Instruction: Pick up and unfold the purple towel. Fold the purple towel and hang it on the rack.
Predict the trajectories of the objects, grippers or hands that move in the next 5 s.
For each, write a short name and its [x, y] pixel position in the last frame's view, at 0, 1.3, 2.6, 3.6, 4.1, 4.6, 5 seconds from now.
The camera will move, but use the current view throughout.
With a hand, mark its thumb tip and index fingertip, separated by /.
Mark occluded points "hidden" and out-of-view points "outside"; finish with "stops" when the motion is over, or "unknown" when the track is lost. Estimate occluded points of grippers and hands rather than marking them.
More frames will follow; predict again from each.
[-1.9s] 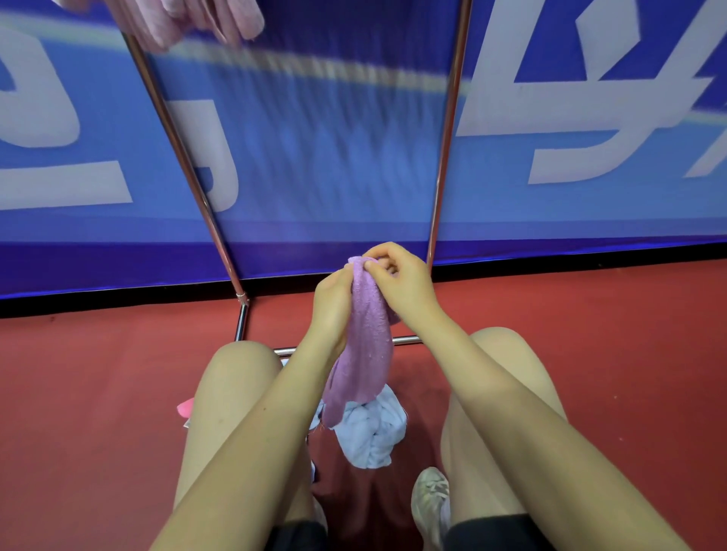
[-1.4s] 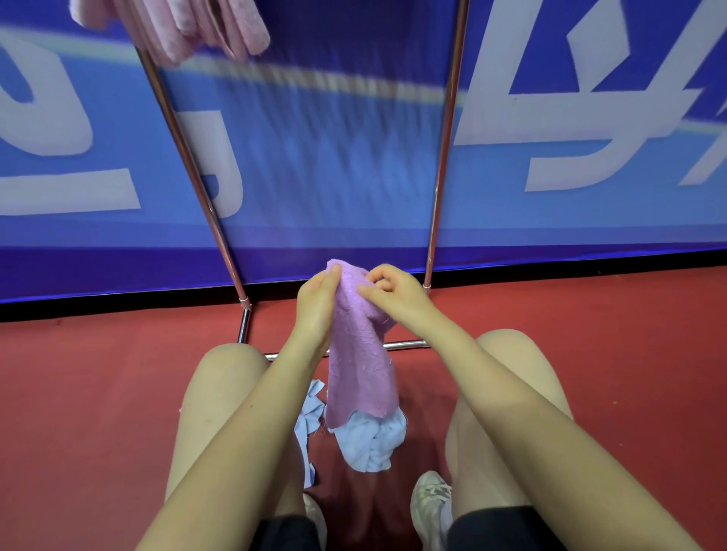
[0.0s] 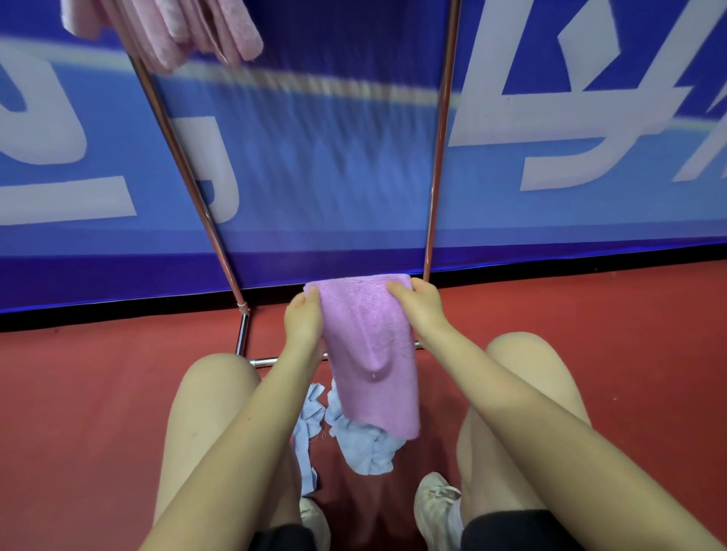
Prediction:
purple towel: [369, 352] [371, 352] [343, 324] [382, 117] [334, 20] [310, 16] [309, 51]
left hand: [314, 290]/[316, 305] [353, 269]/[372, 274] [221, 279]/[240, 281] outside/[329, 4] outside outside outside
right hand: [387, 285]/[392, 290] [363, 267]/[366, 264] [346, 319]/[341, 321] outside outside outside outside

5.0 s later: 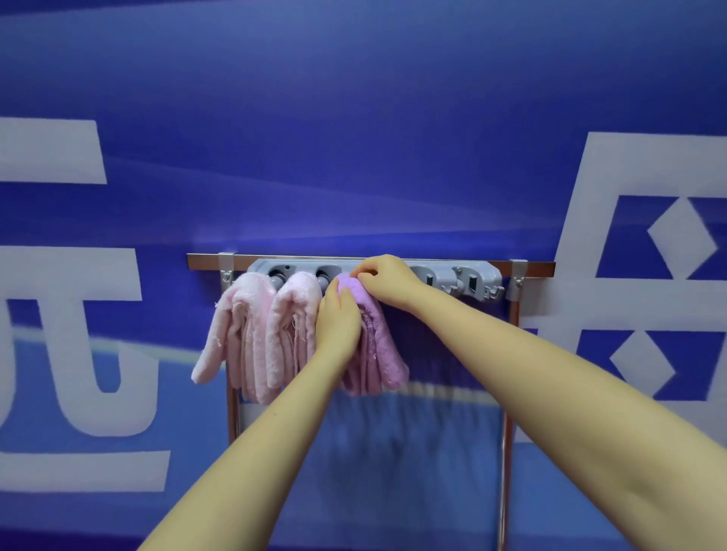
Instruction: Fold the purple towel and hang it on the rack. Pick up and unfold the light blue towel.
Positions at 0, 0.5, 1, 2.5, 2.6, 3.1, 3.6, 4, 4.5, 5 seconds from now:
purple towel: [374, 339] [362, 333] [347, 343] stops
left hand: [343, 285]/[348, 273] [332, 317]/[351, 328] [363, 544]/outside outside outside outside outside outside outside outside
right hand: [366, 277]/[349, 280] [382, 302]/[370, 298] [425, 529]/outside outside outside outside outside outside outside outside

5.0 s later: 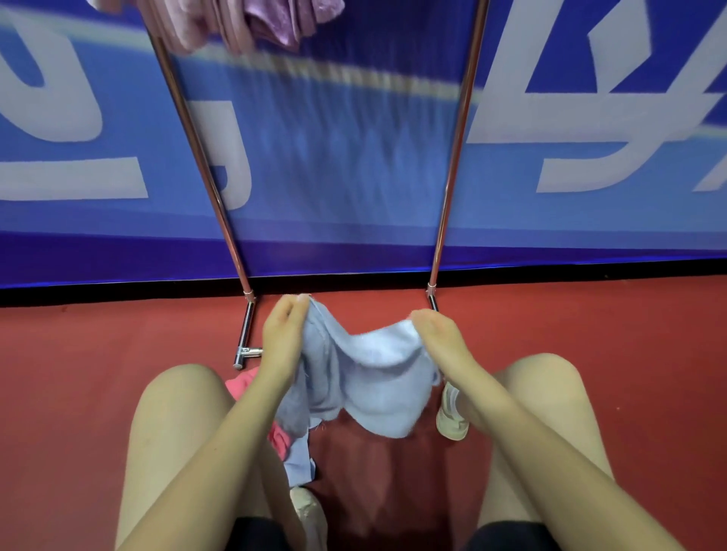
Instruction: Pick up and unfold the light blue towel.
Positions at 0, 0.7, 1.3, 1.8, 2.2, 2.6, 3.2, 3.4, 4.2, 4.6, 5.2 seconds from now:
light blue towel: [358, 369] [371, 388] [389, 366] [374, 397] [364, 401] [369, 367] [370, 390] [372, 402] [400, 378] [387, 379] [402, 378]
left hand: [306, 299]/[312, 311] [372, 343]/[353, 360] [341, 333]/[321, 352] [350, 321]/[359, 328] [346, 338]/[335, 350] [320, 345]/[299, 354] [325, 314]/[329, 322] [348, 323]/[360, 332] [383, 314]/[395, 324] [372, 309]/[377, 324] [377, 308]/[391, 313]
right hand: [413, 315]/[404, 322] [386, 313]/[380, 326] [477, 288]/[474, 297] [380, 330]/[370, 320] [380, 326]/[379, 336] [433, 304]/[427, 317] [428, 313]/[418, 308] [405, 320]/[397, 316] [393, 315]/[385, 310] [406, 304]/[410, 318] [402, 304]/[396, 313]

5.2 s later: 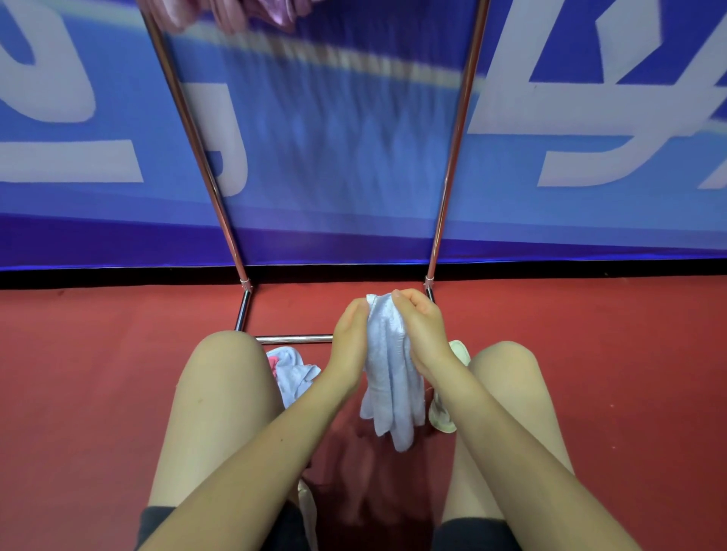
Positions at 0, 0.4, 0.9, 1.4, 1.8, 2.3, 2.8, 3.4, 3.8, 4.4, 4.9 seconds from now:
light blue towel: [390, 369] [374, 373] [341, 367] [322, 384] [322, 378] [351, 376] [359, 356] [346, 365] [360, 360] [366, 367] [350, 357]
left hand: [367, 299]/[382, 303] [371, 299]/[386, 305] [315, 282]/[316, 297] [256, 295]/[254, 312] [245, 313]/[235, 330] [266, 309]/[265, 322] [272, 313]/[274, 317] [244, 301]/[250, 298] [269, 307]/[281, 314] [331, 306]/[344, 304] [337, 297]/[354, 302]
right hand: [393, 295]/[387, 304] [382, 297]/[382, 310] [354, 373]/[354, 377] [401, 383]/[414, 382] [422, 359]/[425, 328] [462, 344]/[459, 342] [468, 333]/[469, 329] [459, 326]/[459, 329] [457, 304]/[455, 310] [392, 299]/[385, 301] [363, 306]/[350, 297]

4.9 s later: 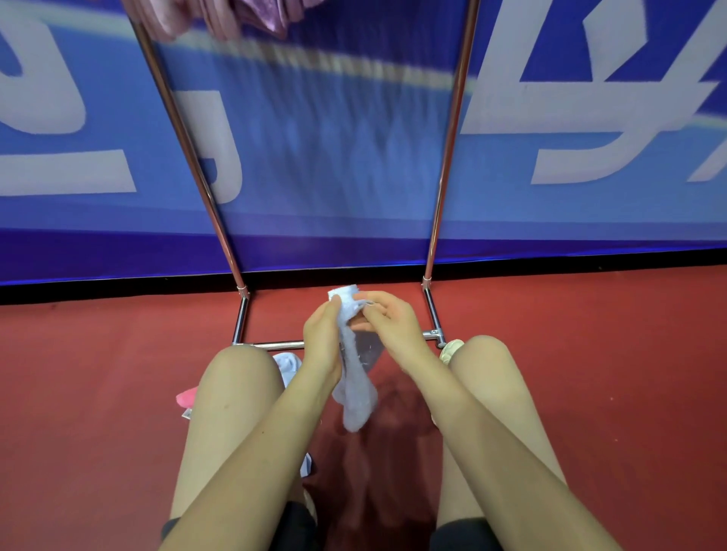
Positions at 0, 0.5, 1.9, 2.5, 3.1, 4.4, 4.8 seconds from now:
light blue towel: [354, 361] [361, 375] [368, 358] [366, 365] [368, 365] [368, 353] [363, 360]
left hand: [339, 302]/[356, 306] [360, 309]/[362, 318] [335, 302]/[346, 310] [318, 294]/[330, 299] [344, 311]/[355, 316] [354, 305]/[370, 310] [337, 295]/[354, 295]
right hand: [366, 310]/[352, 301] [360, 304]/[359, 311] [407, 331]/[411, 317] [416, 310]/[422, 315] [389, 316]/[396, 324] [365, 302]/[369, 299] [362, 300]/[368, 288]

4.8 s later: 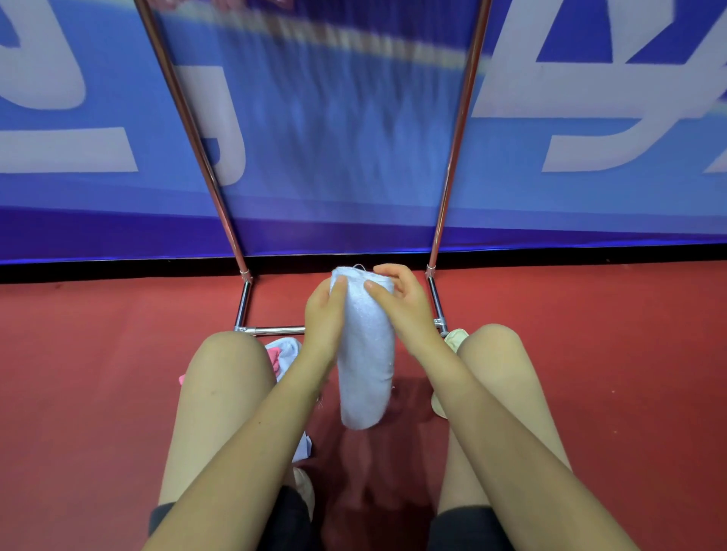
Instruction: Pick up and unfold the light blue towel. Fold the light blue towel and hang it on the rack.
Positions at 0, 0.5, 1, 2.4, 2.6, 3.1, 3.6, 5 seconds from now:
light blue towel: [366, 347] [352, 326] [363, 361] [354, 159] [386, 26] outside outside outside
left hand: [341, 281]/[358, 281] [336, 276]/[348, 279] [332, 282]/[349, 286] [304, 100]/[327, 103] outside outside outside outside
right hand: [366, 286]/[372, 273] [366, 283]/[368, 282] [373, 277]/[369, 300] [327, 102]/[319, 112] outside outside outside outside

